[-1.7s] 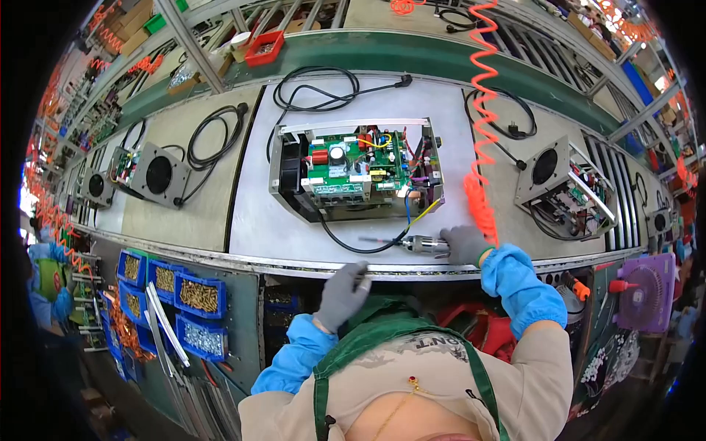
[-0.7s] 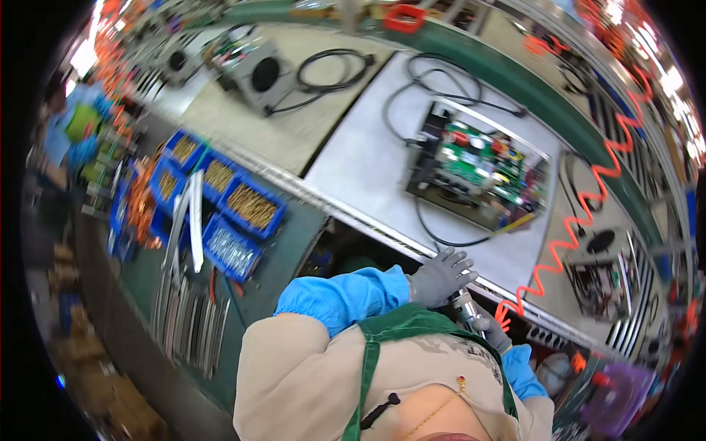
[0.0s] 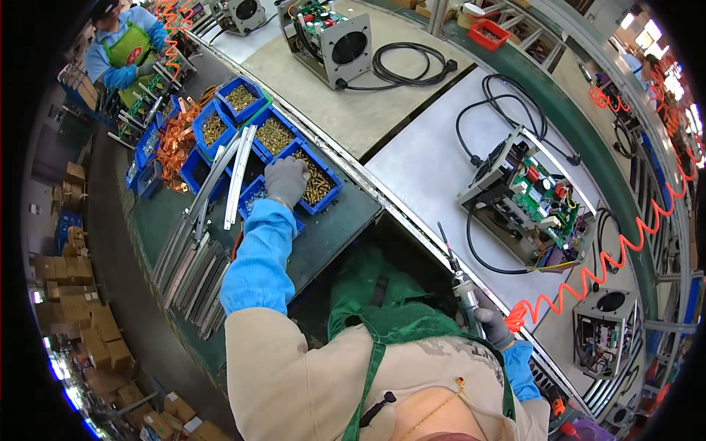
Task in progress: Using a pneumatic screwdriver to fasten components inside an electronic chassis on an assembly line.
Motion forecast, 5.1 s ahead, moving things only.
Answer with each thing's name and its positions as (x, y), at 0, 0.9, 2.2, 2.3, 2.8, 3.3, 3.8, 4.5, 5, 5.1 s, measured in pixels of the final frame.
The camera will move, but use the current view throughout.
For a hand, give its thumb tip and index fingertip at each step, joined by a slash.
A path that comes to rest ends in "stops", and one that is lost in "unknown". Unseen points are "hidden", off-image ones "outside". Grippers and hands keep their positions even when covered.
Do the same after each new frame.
silver pneumatic screwdriver: (468, 299) (456, 294) (461, 292) (461, 290) (460, 289) (442, 263) (488, 288) (547, 373) (545, 365) (544, 366)
long silver metal bar: (235, 178) (235, 178) (235, 178) (235, 178) (235, 178) (232, 172) (270, 139) (521, 209) (540, 210) (543, 211)
small brass screw: hidden hidden (423, 204) (427, 203) (430, 207) (401, 170) (484, 177) (617, 307) (606, 307) (606, 308)
left hand: (308, 177)/(303, 171) (323, 181)/(315, 176) (418, 190)/(426, 205) (424, 189)/(430, 205) (437, 197)/(433, 208) (249, 168)/(241, 164) (270, 135)/(273, 132) (511, 214)/(525, 211) (537, 215)/(548, 210) (538, 221)/(551, 215)
right hand: (480, 313)/(461, 292) (465, 317)/(450, 286) (460, 327)/(462, 266) (457, 326)/(462, 267) (462, 324)/(462, 266) (445, 299)/(445, 242) (484, 324)/(496, 266) (537, 399)/(550, 361) (534, 389)/(551, 352) (533, 389)/(549, 354)

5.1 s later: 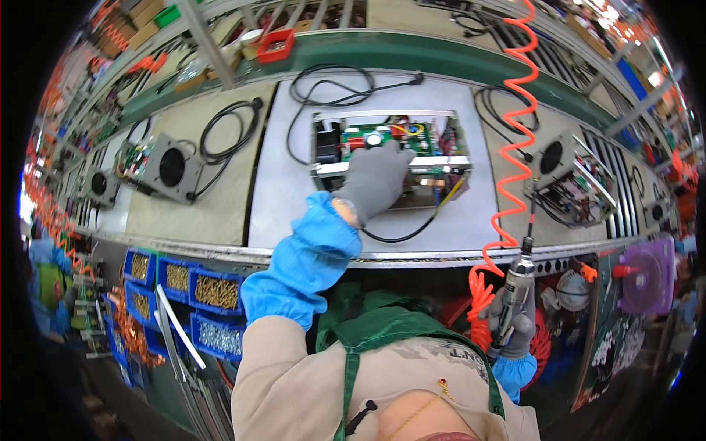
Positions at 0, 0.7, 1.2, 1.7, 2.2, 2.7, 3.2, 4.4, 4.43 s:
silver pneumatic screwdriver: (516, 284) (499, 282) (441, 277) (431, 273) (428, 264) (441, 261) (426, 267) (410, 268) (410, 269)
small brass screw: (535, 183) (502, 183) (409, 175) (408, 173) hidden hidden hidden hidden hidden
left hand: (398, 174)/(407, 157) (396, 170)/(407, 154) (400, 168)/(413, 156) (400, 166)/(415, 156) (337, 194)/(304, 150) (199, 299)/(197, 293) (212, 335)/(206, 336) (389, 156)/(386, 153) (390, 157)/(389, 154)
right hand: (518, 317)/(517, 266) (503, 308)/(497, 264) (443, 312)/(446, 255) (425, 303)/(439, 252) (440, 289)/(438, 243) (455, 284)/(436, 260) (438, 288)/(427, 244) (407, 290)/(414, 246) (407, 291)/(415, 247)

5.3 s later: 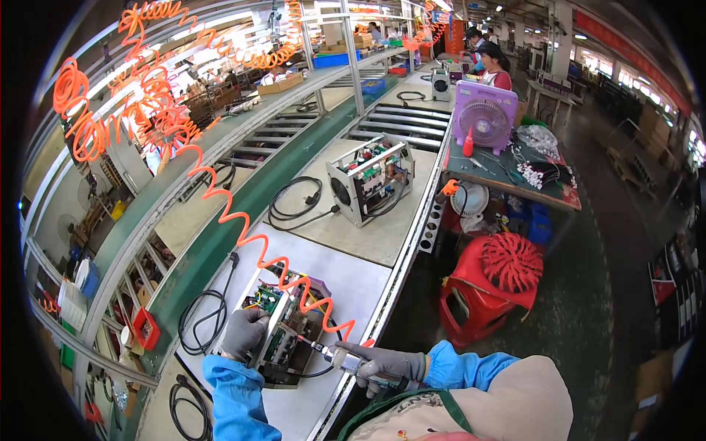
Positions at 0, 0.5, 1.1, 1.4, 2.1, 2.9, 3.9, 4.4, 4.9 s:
left hand: (265, 319)/(267, 318) (272, 333)/(272, 321) (280, 326)/(268, 315) (280, 326)/(268, 314) (283, 323)/(272, 314) (287, 321)/(279, 309) stops
right hand: (358, 374)/(337, 347) (358, 380)/(336, 350) (353, 388)/(334, 348) (353, 390)/(332, 349) (350, 389)/(332, 347) (365, 383)/(347, 341) (374, 384)/(350, 347) (375, 370)/(352, 337) (375, 375)/(347, 340)

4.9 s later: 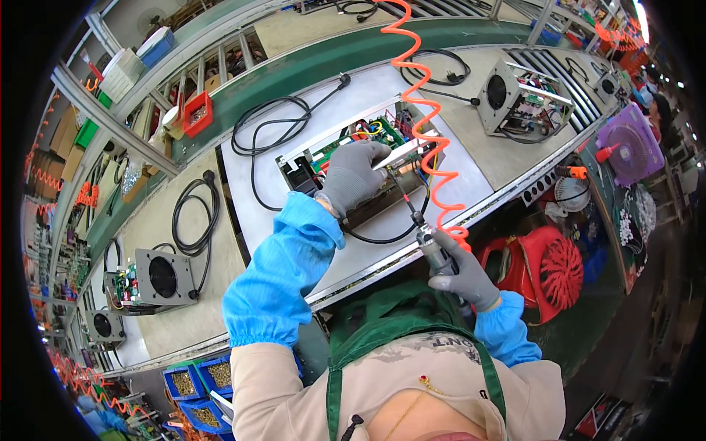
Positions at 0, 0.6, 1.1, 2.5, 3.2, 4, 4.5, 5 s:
silver pneumatic screwdriver: (436, 255) (444, 251) (447, 262) (436, 250) (429, 261) (434, 253) (431, 252) (448, 235)
left hand: (384, 172)/(386, 152) (391, 180)/(401, 162) (436, 258)/(458, 244) (376, 173)/(373, 161) (373, 171)/(368, 164) (370, 174)/(365, 164) (372, 179)/(371, 145) (336, 237)/(307, 216)
right hand: (437, 283)/(433, 229) (451, 275)/(441, 226) (475, 280)/(445, 288) (442, 279)/(428, 255) (435, 261)/(427, 275) (430, 288)/(432, 227) (430, 285)/(428, 227) (457, 263)/(441, 216)

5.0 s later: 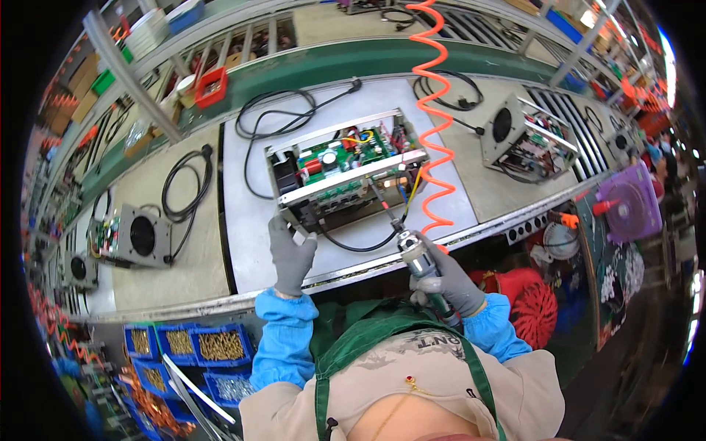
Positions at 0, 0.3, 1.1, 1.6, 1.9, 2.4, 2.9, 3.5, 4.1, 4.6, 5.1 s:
silver pneumatic screwdriver: (417, 257) (445, 246) (389, 273) (360, 292) (355, 299) (353, 304) (356, 296) (410, 288) (401, 276) (395, 283) (390, 273)
long silver metal bar: (353, 174) (372, 162) stops
open electronic chassis with green circuit board: (345, 171) (366, 162) stops
small brass screw: hidden hidden hidden hidden (270, 275) (266, 283) (261, 270) (317, 225) (340, 191) hidden hidden
left hand: (310, 233)/(287, 206) (336, 222)/(303, 196) (216, 329)/(214, 327) (245, 288)/(245, 281) (256, 275)/(260, 270) (252, 283)/(260, 269) (231, 372)/(226, 372) (210, 391)/(203, 388) (256, 224)/(256, 213) (329, 170)/(330, 164) (328, 206)/(334, 196)
right hand: (419, 287)/(415, 237) (447, 275)/(439, 228) (391, 265)/(395, 280) (387, 316)/(346, 274) (381, 326)/(341, 280) (382, 324)/(347, 300) (379, 318)/(354, 297) (426, 322)/(400, 287) (405, 309)/(393, 273) (386, 316)/(387, 278) (382, 312)/(383, 275)

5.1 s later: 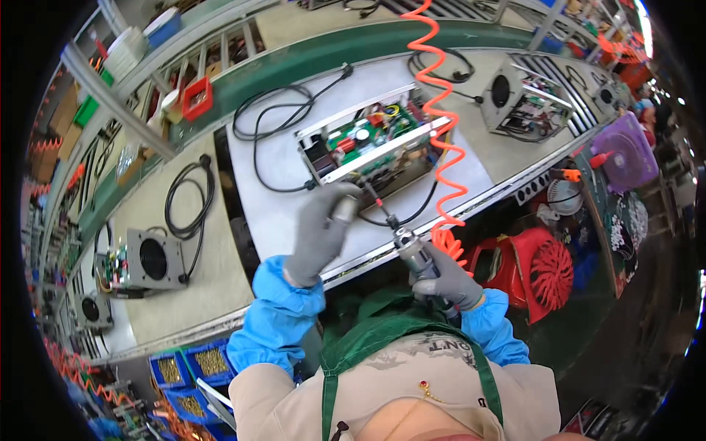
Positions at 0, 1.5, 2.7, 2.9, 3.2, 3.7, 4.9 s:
silver pneumatic screwdriver: (415, 254) (403, 288) (403, 291) (395, 293) (393, 294) (394, 296) (415, 272)
small brass screw: hidden hidden hidden (325, 236) (323, 237) (327, 238) (351, 186)
left hand: (345, 201)/(349, 190) (316, 254)/(315, 249) (318, 249)/(314, 242) (316, 239)/(323, 232) (317, 238)/(324, 233) (316, 235)/(325, 231) (288, 210)/(290, 203)
right hand: (417, 292)/(407, 258) (408, 319)/(396, 287) (412, 319)/(398, 287) (405, 323)/(386, 275) (402, 325)/(384, 276) (401, 327)/(387, 276) (418, 308)/(411, 253)

